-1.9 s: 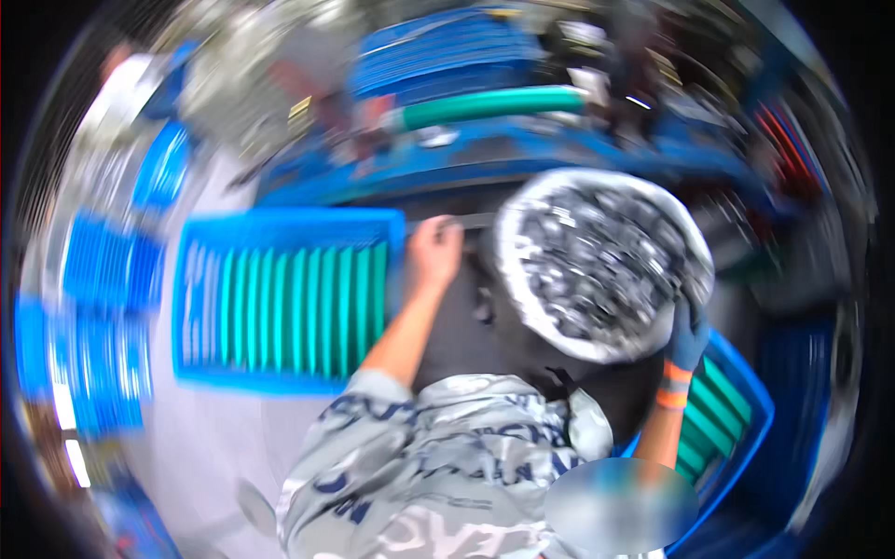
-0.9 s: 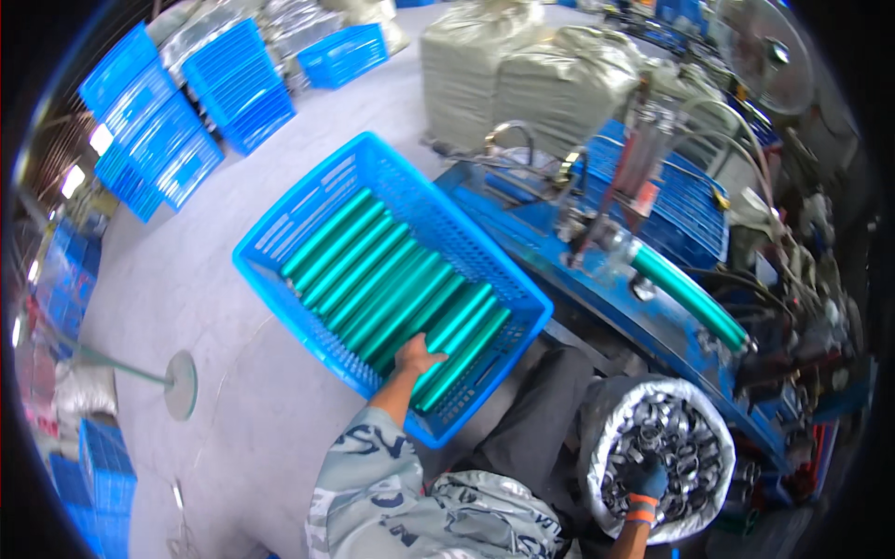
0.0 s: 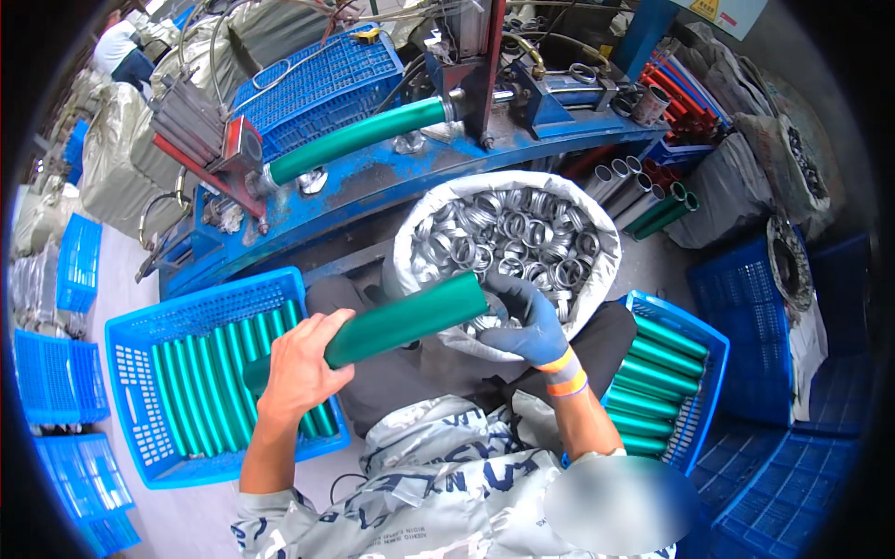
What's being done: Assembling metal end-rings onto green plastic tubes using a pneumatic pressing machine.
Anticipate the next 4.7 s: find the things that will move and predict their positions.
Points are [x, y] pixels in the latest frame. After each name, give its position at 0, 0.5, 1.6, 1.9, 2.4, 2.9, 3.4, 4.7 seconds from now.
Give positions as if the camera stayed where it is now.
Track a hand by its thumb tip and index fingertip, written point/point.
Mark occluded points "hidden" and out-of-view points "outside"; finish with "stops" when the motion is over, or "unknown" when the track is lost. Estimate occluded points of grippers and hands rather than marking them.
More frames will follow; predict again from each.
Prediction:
green tube: [357, 134] [357, 134] [357, 134] [357, 134] [357, 134] [357, 134] [357, 134] [651, 59]
green tube: [378, 330] [376, 343] [383, 342] [373, 287] [335, 329] [354, 323] [342, 326] [349, 138]
metal end-ring: [487, 316] [490, 309] [487, 294] [421, 199] [202, 331] [233, 349] [214, 355] [244, 187]
metal end-ring: hidden hidden hidden hidden hidden [486, 289] [471, 292] [457, 101]
left hand: [345, 359]/[348, 313] [344, 369]/[355, 326] [364, 366]/[369, 322] [375, 348]/[355, 302] [302, 328]/[317, 309] [320, 324]/[337, 309] [315, 330]/[330, 312] [340, 132]/[346, 136]
right hand: [487, 337]/[491, 280] [493, 339]/[491, 281] [472, 306]/[484, 245] [529, 256]/[551, 223] [522, 286]/[516, 263] [493, 301]/[479, 279] [473, 319]/[470, 270] [587, 189]/[603, 140]

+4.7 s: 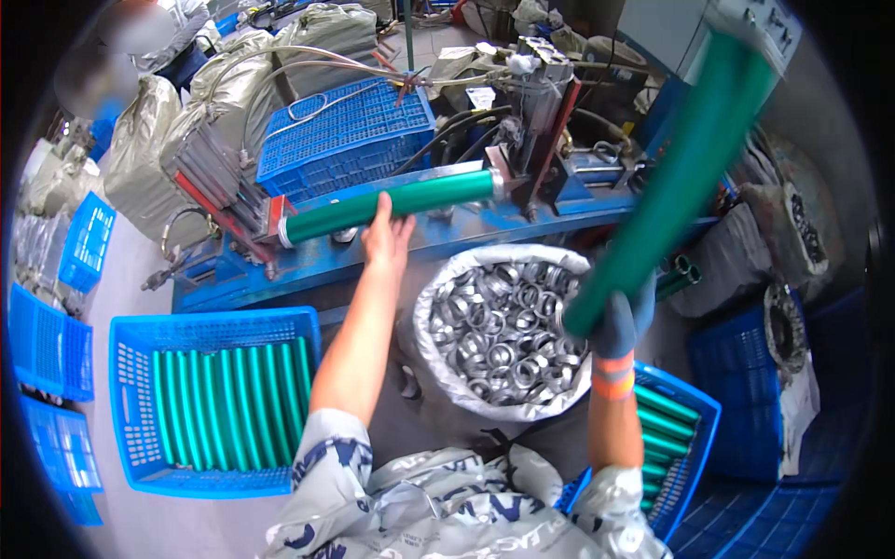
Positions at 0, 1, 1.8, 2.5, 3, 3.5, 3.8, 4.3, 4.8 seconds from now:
green tube: [678, 182] [714, 443] [645, 460] hidden hidden hidden hidden hidden hidden
green tube: hidden hidden hidden [301, 415] [304, 399] [299, 326] [414, 398] [413, 408] [412, 408]
metal end-ring: [496, 183] [474, 178] stops
metal end-ring: hidden hidden hidden hidden hidden [506, 348] [516, 370] [514, 380] [508, 378]
left hand: [385, 197]/[388, 199] [354, 308]/[345, 299] [348, 314]/[339, 302] [354, 365]/[335, 353] [325, 419]/[305, 426] [309, 375]/[288, 349] [375, 413]/[383, 377] [385, 426]/[397, 388] [393, 426]/[403, 388]
right hand: [610, 293]/[626, 246] [662, 457]/[675, 449] [640, 451]/[637, 466] [524, 368]/[534, 335] [511, 384]/[516, 345] [539, 341]/[508, 328] [550, 357]/[508, 338] [506, 390]/[510, 337] [498, 390]/[506, 339]

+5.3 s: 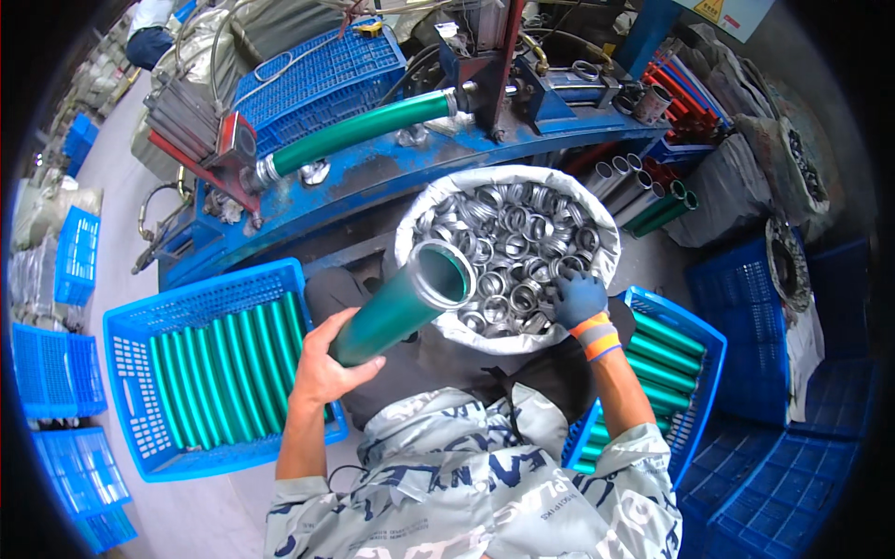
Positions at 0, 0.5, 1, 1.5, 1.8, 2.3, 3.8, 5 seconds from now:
green tube: [389, 313] [371, 314] [360, 322] [356, 328] [351, 320] [288, 302] [263, 282] [294, 288]
metal end-ring: [442, 274] [237, 324] [225, 346] [217, 347] [223, 347] [211, 359] [180, 340] [173, 331]
metal end-ring: hidden [512, 292] [487, 310] [476, 309] [469, 292] [388, 251] [381, 239] [423, 262]
left hand: [380, 362]/[362, 313] [319, 319]/[337, 299] [308, 331]/[328, 308] [316, 335]/[332, 314] [322, 326]/[329, 307] [258, 324]/[282, 301] [237, 308]/[260, 286] [259, 312]/[274, 284]
right hand: [557, 292]/[562, 281] [540, 299]/[519, 289] [485, 336]/[493, 275] [482, 336]/[480, 276] [471, 317]/[461, 265] [369, 170]/[358, 142] [373, 270]/[354, 196] [415, 299]/[409, 222]

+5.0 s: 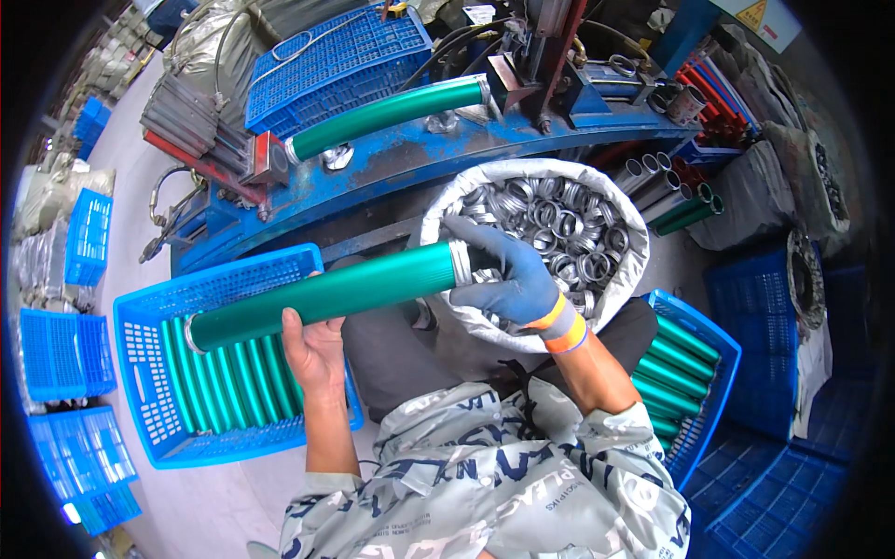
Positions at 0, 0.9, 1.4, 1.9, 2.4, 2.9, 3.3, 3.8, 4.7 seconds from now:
green tube: [387, 112] [382, 115] [713, 84] [728, 264] [739, 381] [647, 445] [648, 404] hidden hidden
green tube: [327, 295] [304, 270] [394, 150] [378, 113] stops
metal end-ring: [291, 150] [295, 149] [400, 210] [618, 357] [648, 419] [594, 432] [603, 390] hidden hidden
metal end-ring: [484, 89] [477, 89] hidden [800, 157] [821, 327] [697, 455] [691, 417] hidden hidden
metal end-ring: [192, 333] [205, 328] [269, 186] [279, 156] [286, 153] stops
metal end-ring: [460, 263] [400, 214] [523, 122] [485, 84] stops
left hand: [286, 313]/[301, 282] [280, 289]/[296, 269] [377, 153]/[387, 151] [376, 106]/[384, 118] [360, 212]/[350, 204] [337, 209]/[330, 202] [313, 250]/[304, 243] [455, 405]/[455, 359] [304, 320]/[287, 312]
right hand: [456, 307]/[452, 224] [426, 116]/[414, 73] [633, 157]/[648, 127] [681, 327]/[674, 276] [704, 398]/[710, 384] [639, 431]/[627, 442] [651, 402]/[658, 423] [597, 297]/[600, 279] [513, 291]/[526, 267]

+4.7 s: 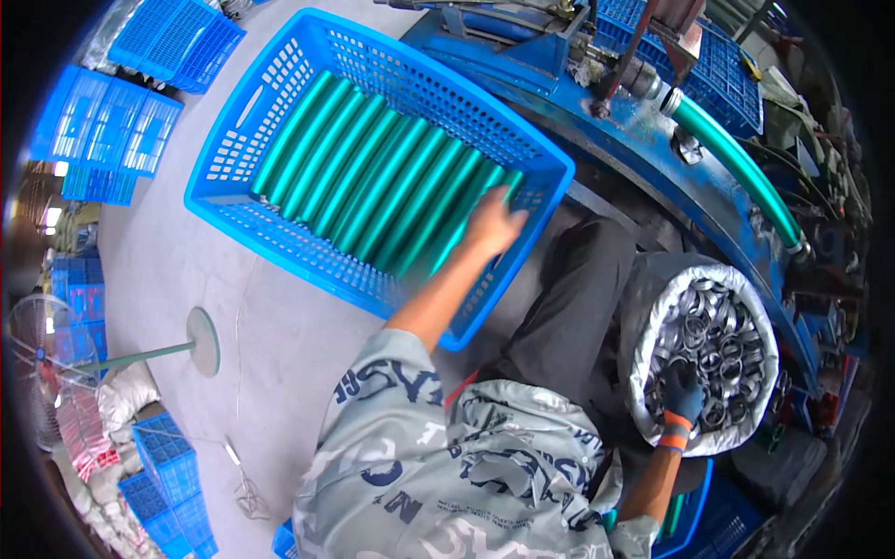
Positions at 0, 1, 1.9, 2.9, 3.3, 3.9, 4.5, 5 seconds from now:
green tube: [744, 168] [744, 168] [744, 168] [744, 168] [744, 168] [744, 168] [877, 271] [772, 525]
green tube: [475, 231] [671, 316] [679, 370] [664, 352] [659, 341] [641, 265] [721, 230] [744, 158]
metal end-ring: [671, 101] [671, 101] [671, 101] [671, 101] [671, 101] [671, 101] [742, 331] [715, 516]
metal end-ring: [800, 249] [800, 249] [800, 249] [800, 249] [800, 249] [800, 249] [843, 409] hidden
metal end-ring: hidden [737, 403] [744, 405] [618, 259] [601, 241] [520, 204] [640, 134] [666, 80]
metal end-ring: hidden hidden hidden [722, 431] [741, 443] [784, 363] [806, 333] [808, 246]
left hand: [522, 220]/[508, 194] [632, 332]/[668, 292] [641, 376]/[687, 344] [655, 332]/[663, 323] [654, 328]/[654, 309] [602, 242]/[617, 241] [711, 221]/[700, 211] [747, 148]/[735, 147]
right hand: [670, 371]/[687, 362] [706, 396]/[705, 373] [728, 416]/[756, 390] [702, 446]/[739, 400] [700, 426]/[721, 393] [780, 225]/[798, 204] [847, 328]/[869, 314] [737, 534]/[754, 504]

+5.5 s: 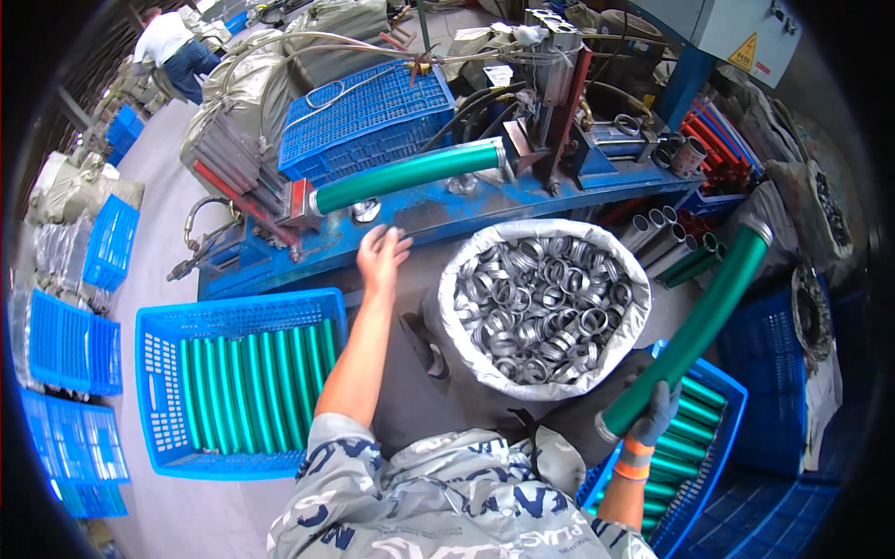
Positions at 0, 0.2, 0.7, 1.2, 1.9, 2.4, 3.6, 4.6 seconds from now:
green tube: [696, 335] [727, 410] [656, 500] [647, 482] hidden hidden hidden hidden
green tube: hidden hidden hidden hidden [270, 360] [433, 367] [360, 364] [383, 354]
metal end-ring: [606, 426] [639, 453] [604, 490] [603, 471] hidden hidden hidden hidden
metal end-ring: [757, 229] [807, 348] [706, 507] [692, 489] hidden hidden hidden hidden
metal end-ring: hidden hidden hidden hidden hidden [545, 351] [210, 341] [265, 366]
left hand: [393, 231]/[386, 227] [333, 293]/[323, 290] [405, 374]/[405, 379] [406, 398]/[398, 402] [309, 383]/[294, 374] [380, 388]/[388, 348] [365, 378]/[358, 341] [361, 359]/[374, 346]
right hand: [662, 388]/[664, 364] [704, 430]/[704, 417] [638, 497]/[649, 496] [649, 477]/[639, 486] [526, 383]/[535, 376] [568, 352]/[551, 333] [577, 327]/[575, 323] [507, 345]/[499, 317]

